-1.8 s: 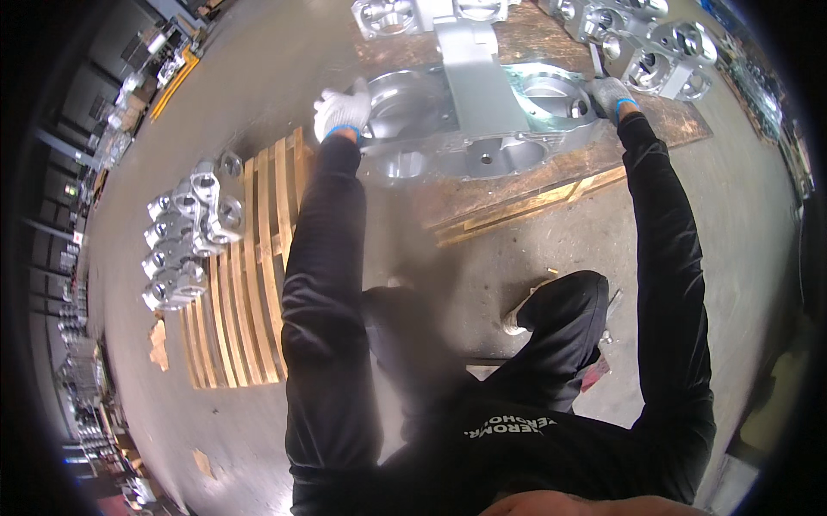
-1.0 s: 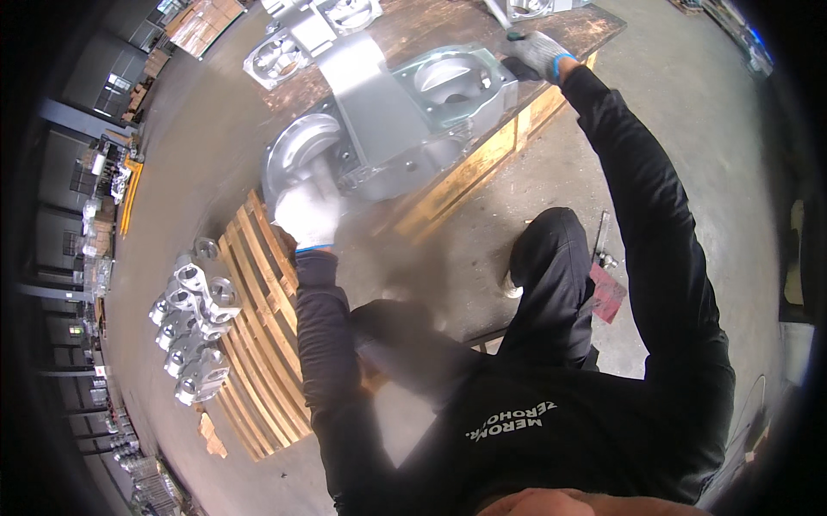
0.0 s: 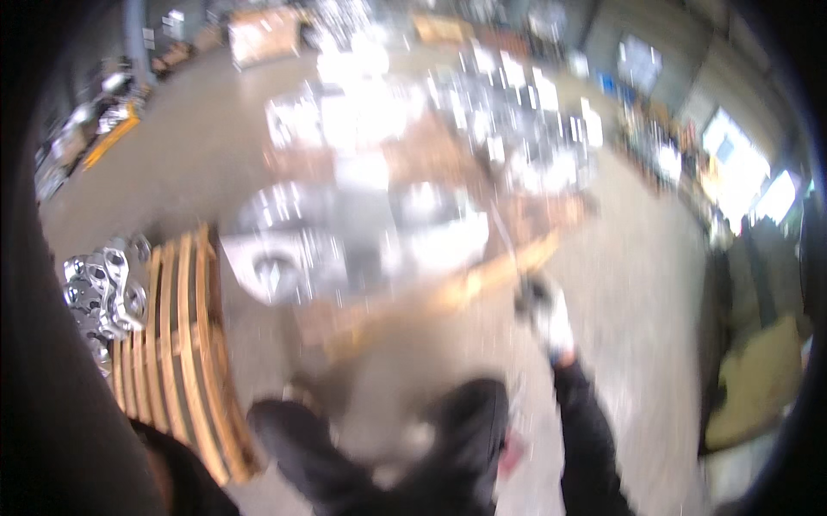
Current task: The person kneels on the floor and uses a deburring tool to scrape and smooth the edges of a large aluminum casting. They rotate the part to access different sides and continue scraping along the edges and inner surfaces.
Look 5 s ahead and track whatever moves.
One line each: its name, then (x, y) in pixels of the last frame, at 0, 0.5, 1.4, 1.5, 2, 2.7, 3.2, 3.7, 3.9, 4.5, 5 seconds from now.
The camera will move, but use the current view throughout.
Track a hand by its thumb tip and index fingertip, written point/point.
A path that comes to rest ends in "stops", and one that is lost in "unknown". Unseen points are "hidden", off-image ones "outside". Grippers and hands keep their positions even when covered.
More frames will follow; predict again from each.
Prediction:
metal file with green handle: (514, 258) (520, 254) (504, 243) (501, 245) (501, 248) (473, 206) (457, 202) (416, 207) (399, 205) (345, 202) (327, 202)
left hand: (463, 405)/(485, 348) (444, 359)/(455, 293) (309, 213)/(298, 226) (309, 217)/(299, 230) (307, 225)/(293, 243) (303, 256)/(299, 270) (315, 253)/(303, 274) (319, 246)/(306, 269) (333, 258)/(314, 287) (344, 276)/(334, 266) (352, 279)/(343, 261)
right hand: (521, 295)/(522, 284) (526, 291)/(528, 274) (532, 268)/(522, 259) (524, 260)/(515, 249) (527, 276)/(517, 256) (485, 216)/(480, 206) (449, 205)/(442, 201) (422, 232)/(413, 213) (434, 230)/(422, 206) (356, 220)/(337, 206) (342, 215)/(327, 202)

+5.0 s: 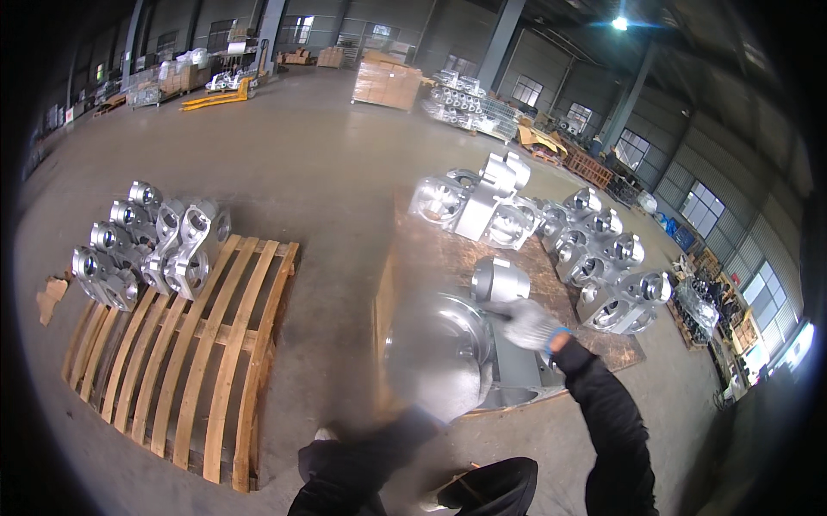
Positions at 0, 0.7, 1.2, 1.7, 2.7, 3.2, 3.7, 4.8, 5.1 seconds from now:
large aluminum casting: (488, 348) (491, 348) (492, 350) (494, 355) (496, 342) (505, 347) (508, 352) (488, 349) (493, 349)
metal file with green handle: (481, 304) (429, 295) (422, 309) (405, 305) (417, 374) (395, 370) (473, 459) (414, 451) (397, 447)
left hand: (470, 372)/(467, 355) (484, 375)/(470, 369) (482, 366)/(471, 368) (475, 366)/(469, 362) (478, 367)/(472, 359) (475, 371)/(469, 362) (429, 349)/(422, 341) (402, 347)/(409, 327) (414, 343)/(416, 330)
right hand: (493, 322)/(478, 303) (432, 305)/(417, 294) (424, 323)/(415, 308) (432, 323)/(422, 311) (448, 396)/(428, 372) (431, 390)/(423, 367) (470, 487)/(467, 480) (360, 416)/(361, 395) (423, 473)/(409, 473)

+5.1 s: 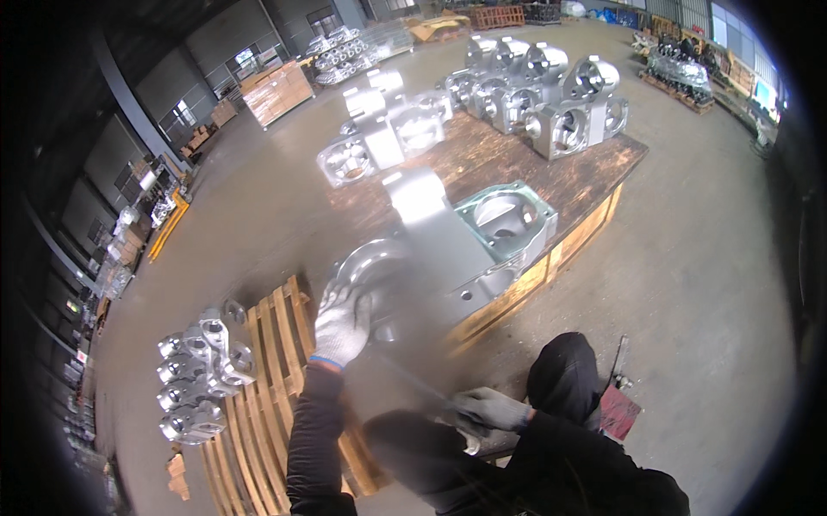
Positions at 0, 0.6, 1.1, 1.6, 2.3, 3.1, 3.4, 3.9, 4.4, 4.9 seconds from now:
large aluminum casting: (442, 255) (442, 251) (438, 252) (441, 248) (440, 243) (444, 238) (441, 242) (437, 247) (438, 241) (437, 249)
metal file with green handle: (424, 391) (552, 223) (535, 211) (523, 233) (481, 233) (438, 247) (436, 252) (448, 332) (491, 324) (508, 330)
left hand: (364, 301)/(362, 288) (399, 296)/(394, 303) (390, 290)/(387, 303) (387, 266)/(382, 283) (391, 259)/(386, 279) (392, 258)/(388, 268) (373, 281)/(365, 270) (371, 279)/(365, 279) (364, 279)/(356, 276) (480, 332)/(477, 315)
right hand: (459, 403)/(452, 408) (565, 260)/(562, 234) (554, 249)/(547, 229) (536, 254)/(527, 238) (499, 269)/(492, 246) (459, 292)/(448, 264) (450, 298)/(442, 268) (464, 366)/(458, 341) (505, 368)/(508, 336) (527, 347)/(515, 333)

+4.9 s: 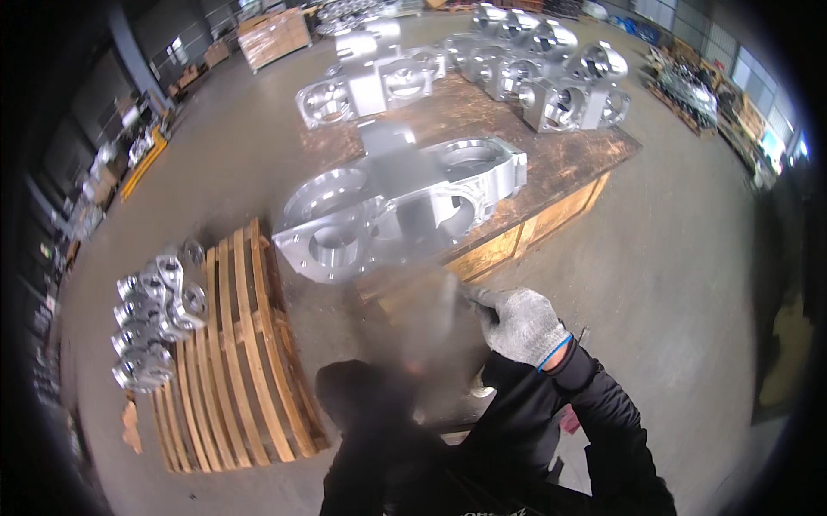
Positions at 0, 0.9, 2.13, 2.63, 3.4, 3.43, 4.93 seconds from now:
metal file with green handle: (468, 294) (465, 282) (389, 211) (421, 212) (469, 248) (475, 250) (478, 230)
left hand: (437, 295)/(436, 276) (452, 263)/(445, 258) (325, 184)/(310, 202) (338, 185)/(327, 209) (353, 183)/(343, 193) (354, 183)/(344, 192) (364, 194)/(351, 198)
right hand: (487, 316)/(475, 299) (480, 320)/(472, 281) (396, 217)/(389, 221) (435, 236)/(427, 224) (510, 286)/(493, 257) (516, 290)/(503, 257) (496, 265)/(492, 250)

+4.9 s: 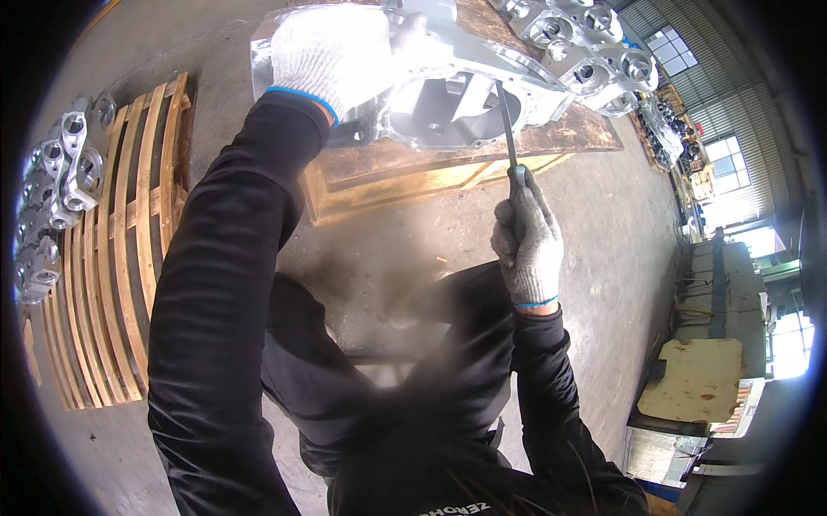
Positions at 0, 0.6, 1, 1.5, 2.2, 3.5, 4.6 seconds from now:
metal file with green handle: (510, 147) (502, 163) (498, 162) (492, 118) (493, 104) stops
left hand: (408, 41)/(369, 44) (435, 38)/(387, 41) (427, 53)/(397, 23) (424, 54)/(386, 36) (426, 48)/(391, 35) (443, 53)/(374, 42) (433, 52)/(384, 44)
right hand: (523, 194)/(512, 174) (501, 221)/(503, 192) (494, 215)/(495, 189) (480, 137)/(475, 127) (477, 125)/(474, 120) (472, 128)/(470, 103) (473, 151)/(478, 120)

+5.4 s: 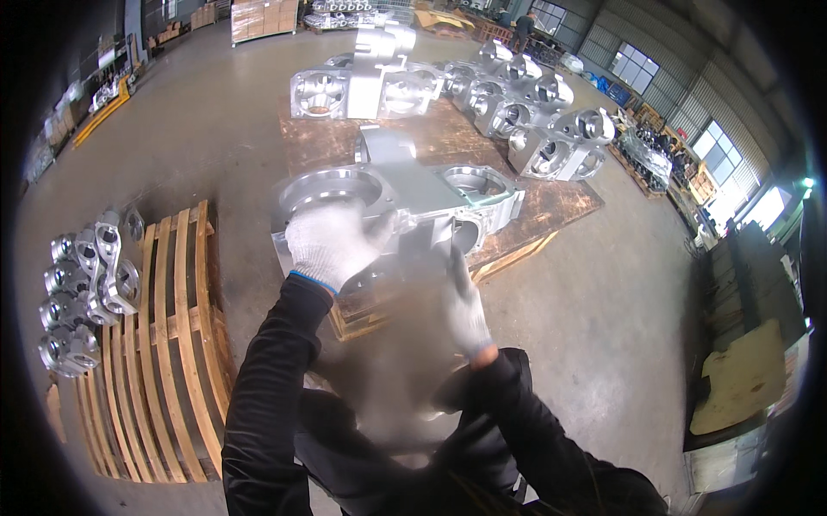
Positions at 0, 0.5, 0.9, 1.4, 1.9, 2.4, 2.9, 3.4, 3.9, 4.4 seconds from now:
metal file with green handle: (454, 245) (455, 257) (455, 242) (457, 260) (456, 257) (463, 266) (463, 279) hidden hidden hidden
left hand: (387, 217)/(355, 218) (389, 220)/(355, 218) (390, 217)/(359, 211) (386, 217)/(353, 215) (381, 214)/(346, 224) (377, 231)/(351, 225) (375, 230)/(342, 230) (448, 309)/(446, 280) (484, 294)/(473, 278) (481, 294)/(467, 286)
right hand: (444, 287)/(447, 253) (446, 302)/(452, 263) (455, 297)/(450, 259) (457, 303)/(456, 261) (451, 306)/(451, 260) (461, 305)/(453, 269) (450, 311)/(447, 257) (461, 315)/(444, 298) (456, 319)/(454, 298) (478, 291)/(467, 289)

